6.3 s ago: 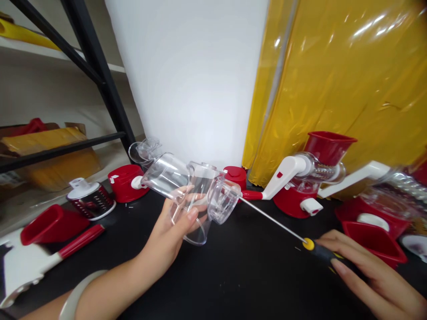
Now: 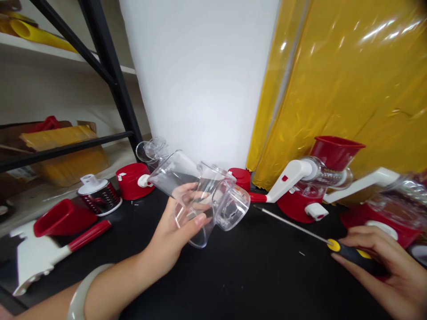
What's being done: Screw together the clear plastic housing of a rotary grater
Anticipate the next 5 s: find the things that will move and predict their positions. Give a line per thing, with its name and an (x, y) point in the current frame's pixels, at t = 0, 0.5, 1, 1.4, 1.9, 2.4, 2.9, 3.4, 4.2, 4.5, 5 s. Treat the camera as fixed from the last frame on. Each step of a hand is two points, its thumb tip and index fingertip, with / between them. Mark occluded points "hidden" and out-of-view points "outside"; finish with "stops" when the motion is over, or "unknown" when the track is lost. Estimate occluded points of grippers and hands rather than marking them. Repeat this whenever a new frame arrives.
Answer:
clear plastic grater housing: (199, 195) (213, 195) (215, 209) (213, 212) (212, 211) (214, 212) stops
black and yellow screwdriver: (302, 259) (293, 267) (275, 276) outside stops
left hand: (201, 215)/(193, 186) (214, 215)/(203, 191) (214, 207)/(217, 213) (212, 207)/(220, 210) (213, 209)/(218, 209) (215, 212)/(219, 211) (217, 214)/(221, 212) (219, 217)/(222, 213) (218, 218)/(220, 214) (217, 217)/(220, 213) (219, 221)/(220, 214)

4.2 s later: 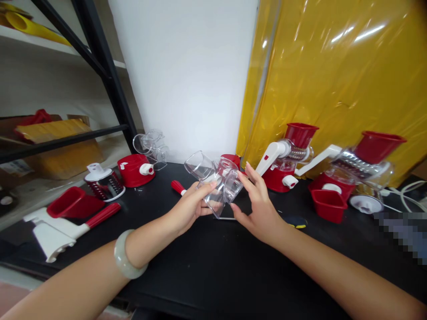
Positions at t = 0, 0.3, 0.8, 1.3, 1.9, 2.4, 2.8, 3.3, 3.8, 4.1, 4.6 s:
clear plastic grater housing: (214, 180) (214, 181) (215, 181) (216, 180) (219, 180) (216, 163) (222, 173) (220, 172) (219, 172) (221, 174) (228, 178)
left hand: (217, 182)/(217, 184) (216, 182)/(217, 184) (218, 184)/(217, 184) (220, 185)/(215, 184) (224, 187)/(216, 186) (224, 193)/(209, 165) (223, 185)/(212, 171) (223, 182)/(211, 171) (222, 182)/(212, 171) (223, 186)/(214, 171) (229, 204)/(222, 168)
right hand: (236, 204)/(239, 173) (235, 203)/(236, 174) (236, 202)/(233, 176) (237, 204)/(235, 176) (253, 195)/(249, 171) (247, 184)/(245, 174) (240, 194)/(242, 176) (243, 191)/(243, 179) (246, 193)/(244, 183) (258, 191)/(240, 178) (254, 181)/(228, 185)

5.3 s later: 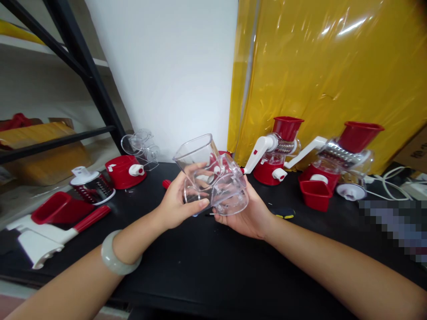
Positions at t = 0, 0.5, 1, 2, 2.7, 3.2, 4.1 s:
clear plastic grater housing: (211, 178) (203, 182) (202, 188) (199, 180) (200, 173) (201, 172) (207, 170)
left hand: (208, 201)/(205, 167) (202, 215)/(199, 169) (206, 224)/(202, 175) (204, 212)/(199, 172) (206, 191)/(204, 175) (201, 186)/(205, 175) (210, 192)/(198, 162)
right hand: (241, 174)/(218, 186) (240, 174)/(219, 187) (245, 175)/(219, 184) (253, 186)/(221, 170) (228, 202)/(233, 185) (224, 198)/(235, 186) (245, 170)/(225, 172)

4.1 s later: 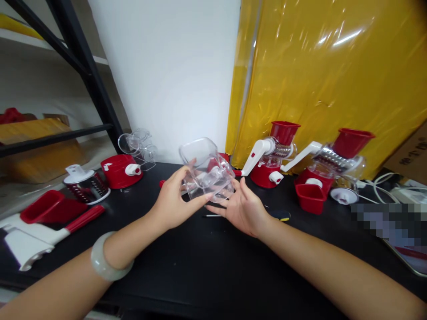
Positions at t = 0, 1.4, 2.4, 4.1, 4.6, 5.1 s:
left hand: (208, 193)/(197, 163) (202, 177)/(201, 179) (205, 179)/(204, 179) (192, 169)/(191, 165) stops
right hand: (243, 172)/(223, 174) (221, 197)/(224, 169) (229, 195)/(227, 170) (228, 186)/(221, 184) (215, 196)/(218, 187) (215, 198)/(222, 179)

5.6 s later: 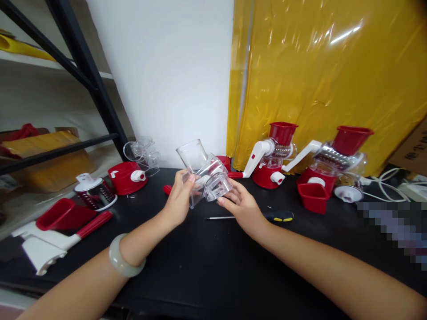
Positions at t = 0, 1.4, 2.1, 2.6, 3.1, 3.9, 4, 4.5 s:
clear plastic grater housing: (204, 173) (207, 184) (208, 182) (196, 171) (184, 167) (187, 170) stops
black and yellow screwdriver: (272, 216) (272, 216) (272, 216) (249, 217) (261, 187) (258, 190) stops
left hand: (193, 175)/(193, 172) (202, 180)/(206, 189) (202, 181)/(198, 188) (191, 172)/(186, 177) (179, 169)/(178, 176) (182, 172)/(182, 178) stops
right hand: (218, 200)/(225, 179) (224, 201)/(224, 172) (239, 191)/(231, 164) (270, 225)/(263, 217) (275, 200)/(277, 196) (274, 202)/(275, 199) (273, 203)/(275, 199) (271, 202)/(272, 208)

